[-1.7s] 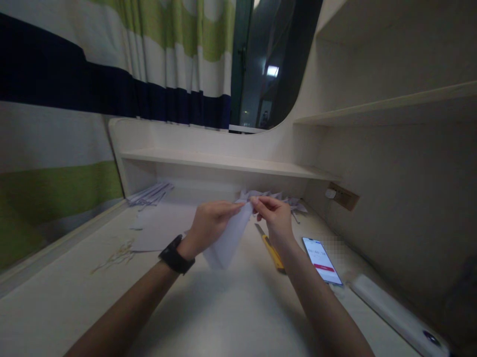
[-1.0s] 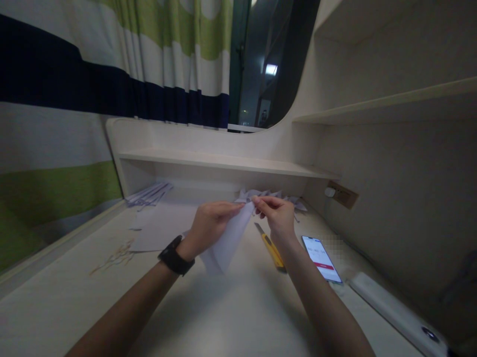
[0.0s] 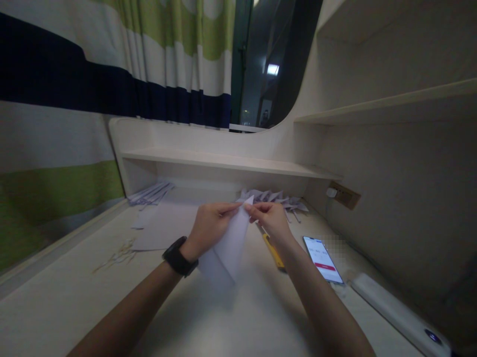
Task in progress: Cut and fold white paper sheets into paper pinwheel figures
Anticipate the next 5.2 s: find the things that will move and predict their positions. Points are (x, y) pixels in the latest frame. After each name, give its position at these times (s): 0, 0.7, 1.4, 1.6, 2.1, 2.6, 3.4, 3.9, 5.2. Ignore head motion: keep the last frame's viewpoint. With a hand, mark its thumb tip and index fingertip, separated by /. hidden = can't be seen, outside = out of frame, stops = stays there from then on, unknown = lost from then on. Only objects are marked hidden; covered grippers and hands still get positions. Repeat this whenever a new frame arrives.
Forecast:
folded white paper sheet: (227, 247) (230, 246) (231, 237) (231, 239) (230, 234) (229, 232) (224, 229) (220, 224) (211, 211)
left hand: (236, 209)/(244, 205) (238, 208)/(241, 204) (232, 204)/(236, 201) (233, 203)/(235, 200) (234, 203)/(235, 205) (231, 199)/(232, 202) (225, 193)/(225, 196) (220, 189)/(218, 191) (202, 178)/(199, 180)
right hand: (246, 204)/(247, 213) (243, 207)/(248, 220) (240, 211)/(245, 226) (240, 211)/(249, 227) (240, 212)/(250, 228) (239, 213)/(251, 230) (237, 217)/(249, 234) (235, 220)/(247, 238) (249, 232)/(258, 241)

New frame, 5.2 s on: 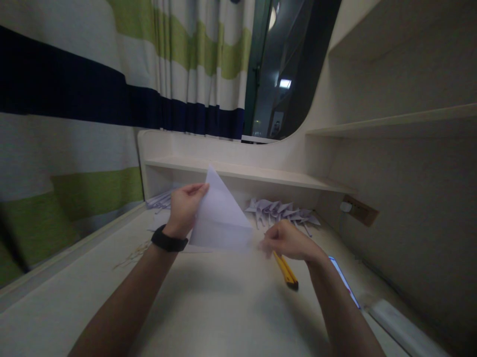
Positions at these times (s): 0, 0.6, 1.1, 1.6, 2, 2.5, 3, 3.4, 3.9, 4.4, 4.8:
folded white paper sheet: (221, 218) (256, 279) (250, 304) (250, 304) (252, 307) (255, 308) (253, 317) (245, 310) (243, 315) (261, 311) (265, 310)
left hand: (214, 186)/(212, 188) (221, 224)/(227, 223) (221, 271)/(218, 274) (220, 274)/(218, 278) (212, 275)/(211, 277) (202, 268)/(199, 272) (222, 281)/(222, 284) (215, 275)/(215, 278) (217, 278)/(215, 280) (216, 280)/(215, 285) (223, 268)/(219, 276)
right hand: (257, 241)/(265, 252) (252, 247)/(259, 255) (244, 281)/(245, 280) (232, 273)/(234, 278) (235, 274)/(236, 279) (241, 274)/(240, 278) (236, 283)/(233, 288) (245, 281)/(245, 288) (265, 276)/(264, 281) (250, 282)/(253, 285) (255, 282)/(257, 285)

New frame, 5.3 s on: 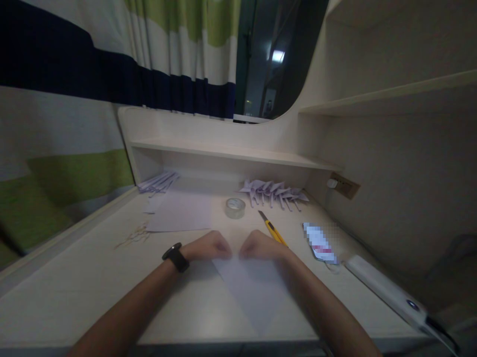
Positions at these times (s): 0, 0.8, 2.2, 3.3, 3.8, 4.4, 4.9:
folded white paper sheet: (256, 285) (246, 273) (239, 281) (236, 227) (240, 236) (243, 244) (234, 237)
left hand: (231, 257)/(227, 263) (223, 249)/(208, 254) (231, 254)/(228, 259) (221, 219)/(218, 219) (223, 229)/(220, 234) (221, 231)/(222, 229) (223, 221)/(228, 222)
right hand: (244, 257)/(241, 261) (251, 249)/(251, 254) (253, 252)/(252, 256) (245, 229)/(245, 227) (249, 231)/(246, 228) (248, 236)/(244, 230) (249, 236)/(241, 223)

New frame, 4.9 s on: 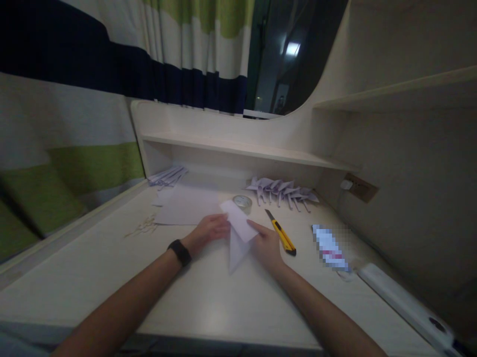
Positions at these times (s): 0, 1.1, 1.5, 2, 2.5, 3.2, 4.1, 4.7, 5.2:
folded white paper sheet: (239, 235) (244, 237) (243, 237) (243, 240) (241, 242) (232, 253) (233, 258) (231, 256) (226, 253)
left hand: (229, 217)/(234, 219) (237, 232)/(233, 239) (241, 237)/(242, 237) (242, 235)/(244, 237) (242, 238)/(236, 246) (243, 236)/(241, 238) (244, 240)/(244, 240) (242, 235)/(242, 235) (235, 232)/(235, 233)
right hand: (255, 235)/(248, 221) (250, 230)/(247, 226) (248, 230)/(250, 227) (248, 231)/(249, 231) (252, 227)/(252, 229) (247, 227)/(248, 236) (249, 226)/(247, 235) (243, 237)/(245, 244) (239, 243)/(244, 250)

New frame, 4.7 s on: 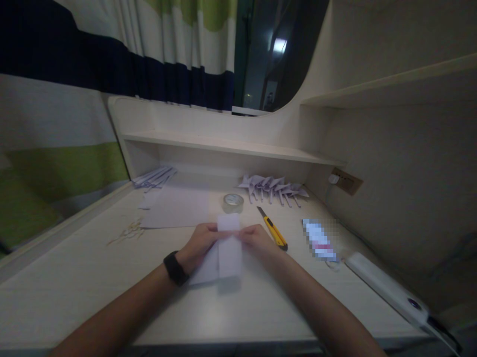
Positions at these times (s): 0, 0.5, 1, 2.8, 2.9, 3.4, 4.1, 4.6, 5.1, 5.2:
folded white paper sheet: (222, 256) (218, 253) (216, 250) (228, 270) (231, 281) (229, 274) (233, 250) (237, 267) (253, 252) (252, 248)
left hand: (233, 234)/(233, 234) (227, 231)/(227, 232) (224, 229)/(222, 231) (227, 227)/(229, 231) (228, 234)/(229, 239) (225, 239)/(223, 242) (221, 226)/(219, 231) (229, 248)/(222, 255) (215, 242)/(214, 247) (216, 235)/(214, 241)
right hand: (234, 236)/(237, 242) (231, 242)/(236, 249) (231, 245)/(236, 251) (234, 243)/(236, 247) (234, 252)/(237, 255) (235, 250)/(239, 253) (241, 234)/(239, 233) (237, 245)/(238, 245) (252, 232)/(253, 234) (249, 233)/(251, 235)

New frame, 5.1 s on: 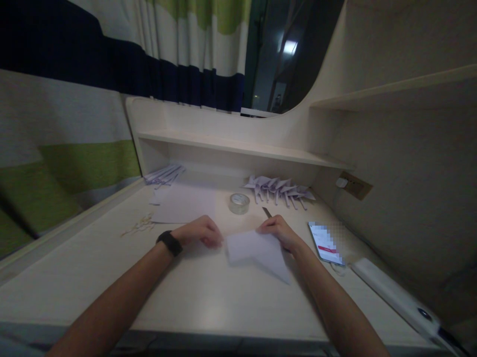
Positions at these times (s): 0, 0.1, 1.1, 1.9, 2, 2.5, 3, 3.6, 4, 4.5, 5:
folded white paper sheet: (259, 251) (258, 247) (239, 270) (245, 264) (245, 264) (247, 261) (234, 235) (244, 251) (236, 260) (234, 254) (241, 262)
yellow utility knife: (272, 218) (272, 218) (272, 218) (272, 218) (272, 218) (272, 218) (279, 231) (280, 223) (272, 272) (268, 307) (269, 300)
left hand: (223, 239)/(221, 244) (223, 232)/(221, 239) (230, 246)/(228, 250) (231, 247)/(220, 252) (229, 247)/(218, 252) (232, 240)/(225, 250) (229, 230)/(224, 238) (236, 280)/(236, 261) (238, 279)/(235, 274) (247, 276)/(239, 270) (236, 259)/(237, 244)
right hand: (259, 232)/(259, 234) (255, 232)/(257, 235) (255, 250)/(255, 252) (244, 243)/(245, 245) (245, 243)/(246, 245) (248, 240)/(249, 242) (274, 215)/(276, 216) (277, 223)/(281, 223) (269, 260)/(271, 261) (257, 274)/(261, 273) (262, 274)/(262, 271)

